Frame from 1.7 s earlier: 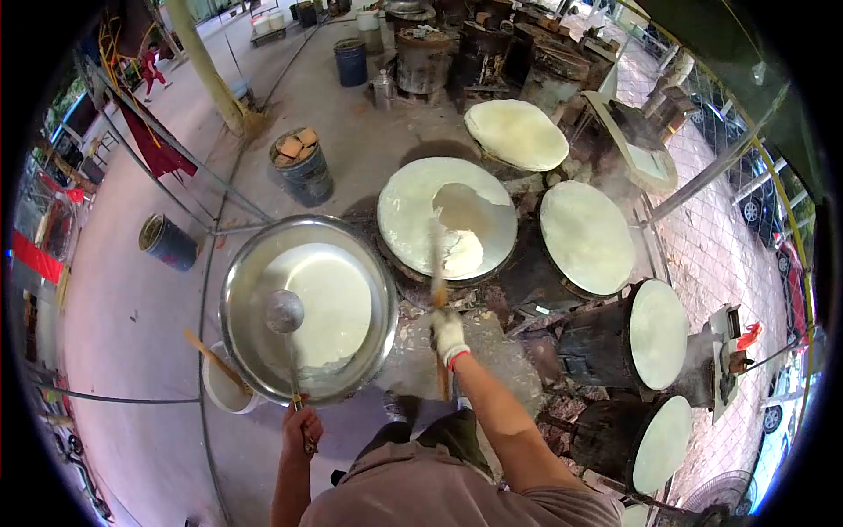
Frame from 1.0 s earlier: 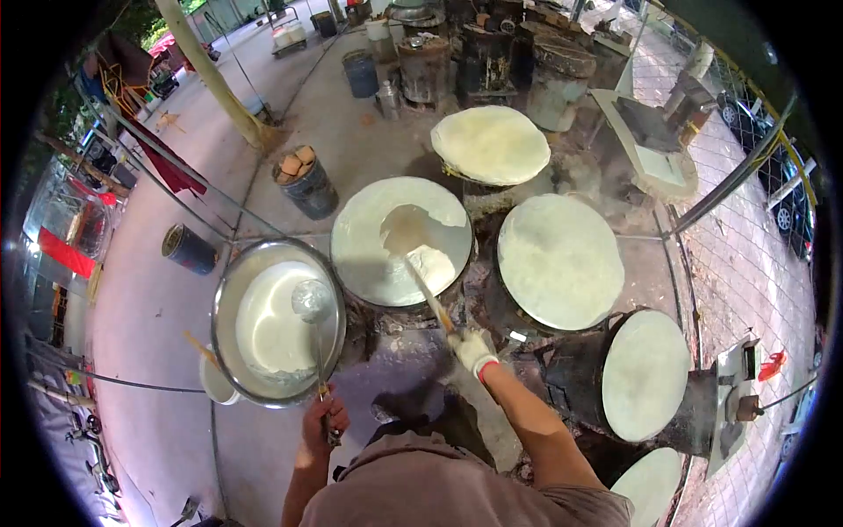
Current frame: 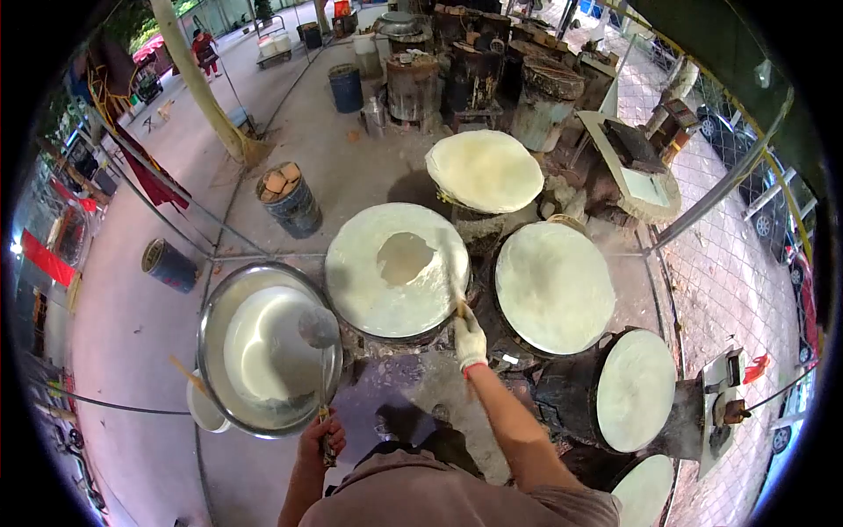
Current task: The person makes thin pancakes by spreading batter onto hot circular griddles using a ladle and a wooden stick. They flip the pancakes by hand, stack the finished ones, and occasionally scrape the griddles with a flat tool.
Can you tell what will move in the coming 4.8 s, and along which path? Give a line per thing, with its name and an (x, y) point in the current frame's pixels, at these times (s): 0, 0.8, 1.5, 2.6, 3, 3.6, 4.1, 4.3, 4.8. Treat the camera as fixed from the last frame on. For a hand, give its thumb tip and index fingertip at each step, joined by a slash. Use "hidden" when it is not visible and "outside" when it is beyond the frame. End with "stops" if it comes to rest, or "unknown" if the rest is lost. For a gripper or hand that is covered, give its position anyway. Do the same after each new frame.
metal ladle: (321, 356) (310, 345) (333, 343) (372, 315) (338, 291) (231, 355) (221, 372) (221, 375) (258, 395)
flat wooden spreader stick: (460, 303) (425, 299) (434, 255) (448, 327) (439, 313) (410, 336) (420, 337) (355, 352) (350, 353)
left hand: (324, 421)/(331, 411) (308, 405)/(314, 398) (335, 402)/(340, 395) (395, 353)/(388, 359) (342, 359)/(351, 357) (242, 399)/(244, 397) (228, 413)/(232, 416) (231, 412)/(228, 420) (264, 437)/(263, 438)
right hand: (460, 318)/(465, 306) (427, 312)/(430, 305) (442, 271)/(446, 273) (456, 346)/(453, 357) (435, 324)/(434, 321) (412, 329)/(407, 339) (413, 353)/(417, 346) (363, 367)/(365, 359) (356, 377)/(358, 367)

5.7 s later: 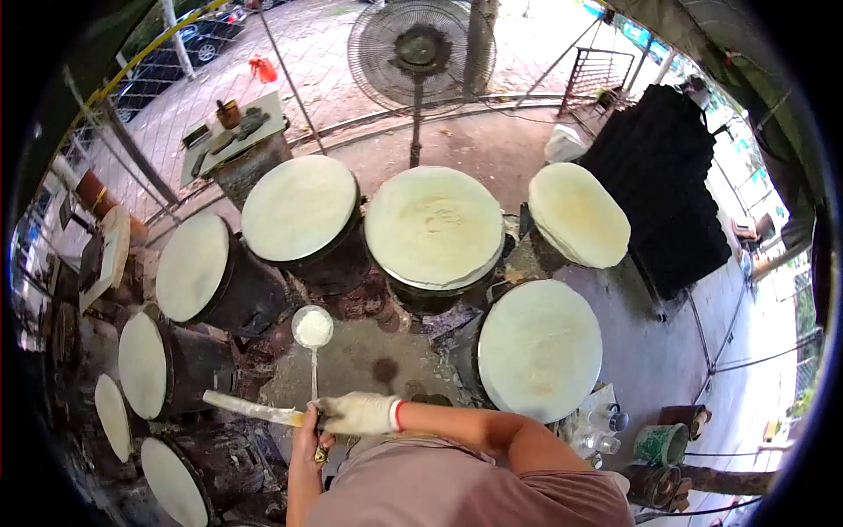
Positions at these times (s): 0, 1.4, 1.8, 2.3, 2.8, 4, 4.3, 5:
metal ladle: (314, 356) (388, 329) (373, 337) (352, 333) (340, 331) (358, 288) (331, 299) (167, 344)
flat wooden spreader stick: (292, 418) (358, 391) (345, 395) (332, 391) (321, 386) (365, 349) (337, 361) (188, 387)
thin lightly browned pancakes: (435, 227) (560, 364) (556, 363) (557, 364) (567, 347) (605, 193) (593, 188) (490, 186)
left hand: (309, 403)/(324, 409) (350, 361)/(357, 371) (339, 369)/(347, 377) (323, 365)/(331, 373) (317, 366)/(323, 371) (353, 330)/(362, 335) (325, 345)/(333, 348) (182, 376)/(186, 377)
right hand: (329, 424)/(314, 405) (571, 399)/(571, 398) (540, 426)/(538, 426) (552, 417)/(549, 412) (585, 369)/(590, 367) (575, 232)/(575, 234) (559, 229)/(563, 226) (274, 252)/(281, 250)

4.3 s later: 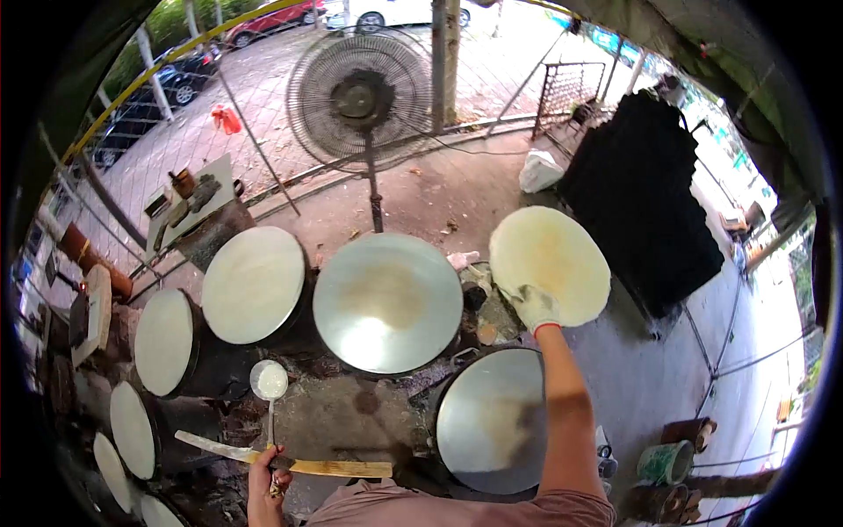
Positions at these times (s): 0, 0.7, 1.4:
metal ladle: (271, 404) (144, 430) (115, 375)
flat wooden spreader stick: (283, 462) (167, 470) (106, 411)
thin lightly browned pancakes: (549, 265) (404, 299) hidden
left hand: (270, 448)/(278, 450) (160, 460)/(164, 461) (122, 396)/(123, 395)
right hand: (519, 300)/(525, 294) (225, 345)/(233, 340) (165, 210)/(173, 201)

